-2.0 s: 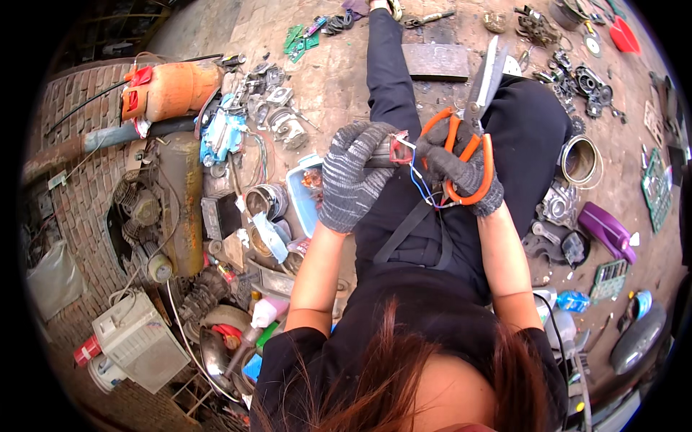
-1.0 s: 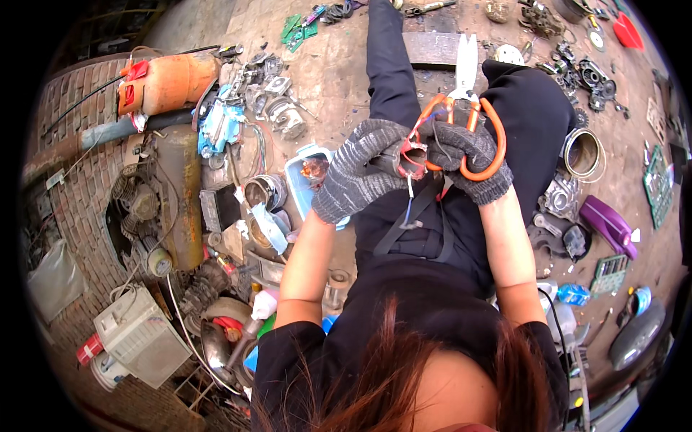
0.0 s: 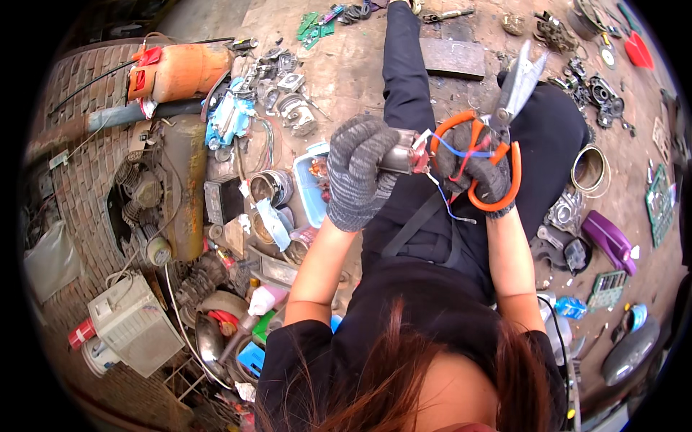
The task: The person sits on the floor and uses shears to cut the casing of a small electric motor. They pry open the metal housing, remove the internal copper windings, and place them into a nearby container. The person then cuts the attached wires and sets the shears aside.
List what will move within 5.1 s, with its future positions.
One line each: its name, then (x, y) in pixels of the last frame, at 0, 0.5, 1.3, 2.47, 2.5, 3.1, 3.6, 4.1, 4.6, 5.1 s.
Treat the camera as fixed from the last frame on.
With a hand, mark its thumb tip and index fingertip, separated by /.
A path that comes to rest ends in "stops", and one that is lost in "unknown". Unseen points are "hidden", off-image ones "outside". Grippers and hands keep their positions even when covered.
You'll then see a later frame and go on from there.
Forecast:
small motor stator with copper windings and wires: (403, 151) (398, 164) (393, 144) (337, 166) (337, 165) (330, 170) (330, 169) (326, 164) (319, 170) (304, 154)
orange-handled shears: (495, 125) (482, 128) (478, 134) (439, 204) (439, 203) (418, 204) (406, 202) (403, 207) (404, 211) (409, 202)
left hand: (404, 156)/(390, 132) (383, 172)/(389, 165) (389, 160)/(390, 129) (354, 191)/(330, 142) (352, 193)/(328, 143) (347, 194)/(324, 152) (338, 185)/(326, 153) (341, 186)/(315, 142) (341, 194)/(309, 149) (321, 161)/(298, 142)
right hand: (469, 162)/(455, 141) (462, 153)/(441, 136) (473, 142)/(446, 124) (457, 226)/(447, 211) (457, 225)/(446, 211) (423, 216)/(419, 230) (412, 216)/(402, 223) (414, 221)/(402, 234) (422, 234)/(406, 247) (402, 230)/(397, 217)

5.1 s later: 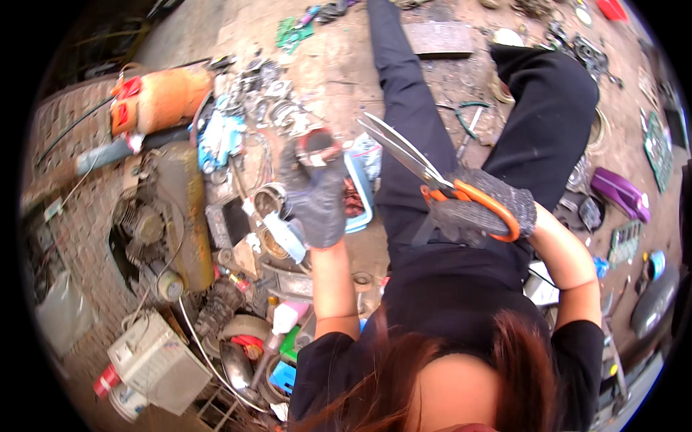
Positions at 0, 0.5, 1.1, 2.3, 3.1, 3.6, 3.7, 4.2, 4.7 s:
small motor stator with copper windings and wires: (318, 150) (324, 167) (369, 96) (400, 77) (455, 67) (455, 70) (457, 72) (457, 70) (452, 77)
orange-handled shears: (439, 183) (473, 120) (424, 123) stops
long-nose metal pliers: hidden hidden hidden hidden (477, 36) (461, 39) (461, 40) (459, 38) (451, 39)
left hand: (338, 155)/(308, 138) (317, 183)/(321, 150) (386, 108)/(367, 79) (418, 84)/(392, 69) (467, 69)/(450, 67) (466, 67)/(455, 68) (468, 72)/(455, 70) (468, 69)/(457, 69) (461, 75)/(451, 77)
right hand: (440, 212)/(428, 201) (472, 139)/(480, 137) (434, 133)/(441, 123) (441, 161)/(449, 153) (495, 39)/(487, 33) (489, 41)/(472, 38) (490, 43)/(472, 38) (490, 47)/(468, 36) (470, 43)/(458, 37)

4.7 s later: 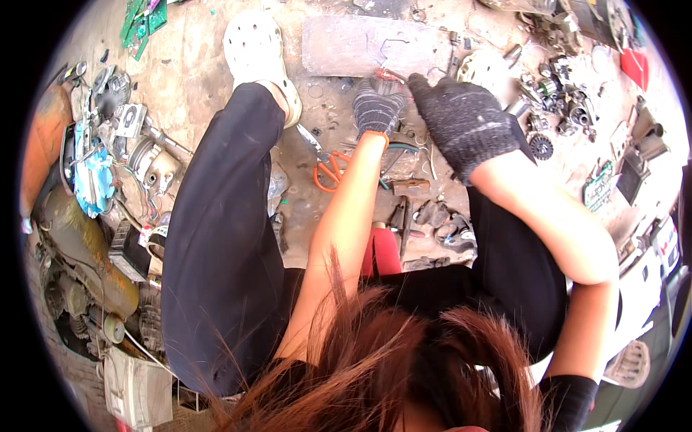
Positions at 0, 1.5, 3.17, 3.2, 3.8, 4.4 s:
small motor stator with copper windings and wires: (386, 82) (397, 89) (424, 99) (427, 100) (449, 116) (460, 112)
long-nose metal pliers: (409, 83) (418, 100) (448, 50) (452, 54) (473, 52) (473, 52)
left hand: (400, 86)/(383, 80) (401, 83)/(397, 77) (436, 96)/(421, 69) (442, 100)/(424, 69) (459, 107)/(450, 79) (482, 116)/(475, 82)
right hand: (440, 106)/(422, 80) (431, 128)/(431, 114) (485, 90)/(479, 62) (480, 96)/(475, 69) (491, 108)/(490, 96) (496, 117)/(500, 105)

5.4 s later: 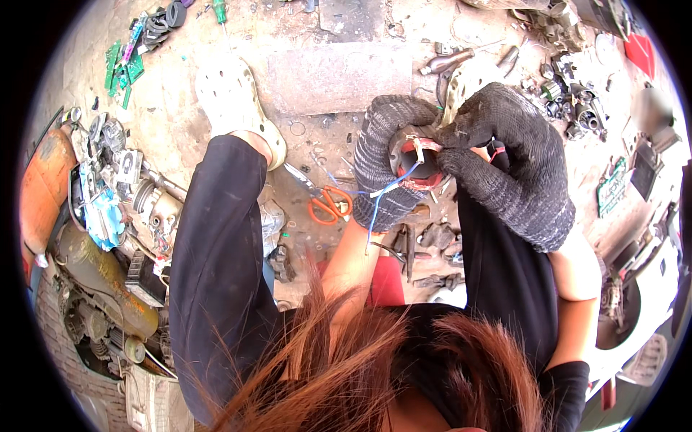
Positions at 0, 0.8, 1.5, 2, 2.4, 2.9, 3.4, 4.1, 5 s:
small motor stator with copper windings and wires: (416, 158) (425, 202) outside outside outside outside outside outside (355, 431)
left hand: (450, 164)/(425, 120) (434, 167)/(400, 137) outside (380, 425)/outside (368, 424)/outside (352, 426)/outside (348, 425)/outside (350, 420)/outside (350, 416)/(357, 429)
right hand: (461, 166)/(470, 145) (481, 258)/(456, 221) outside outside outside outside outside outside outside

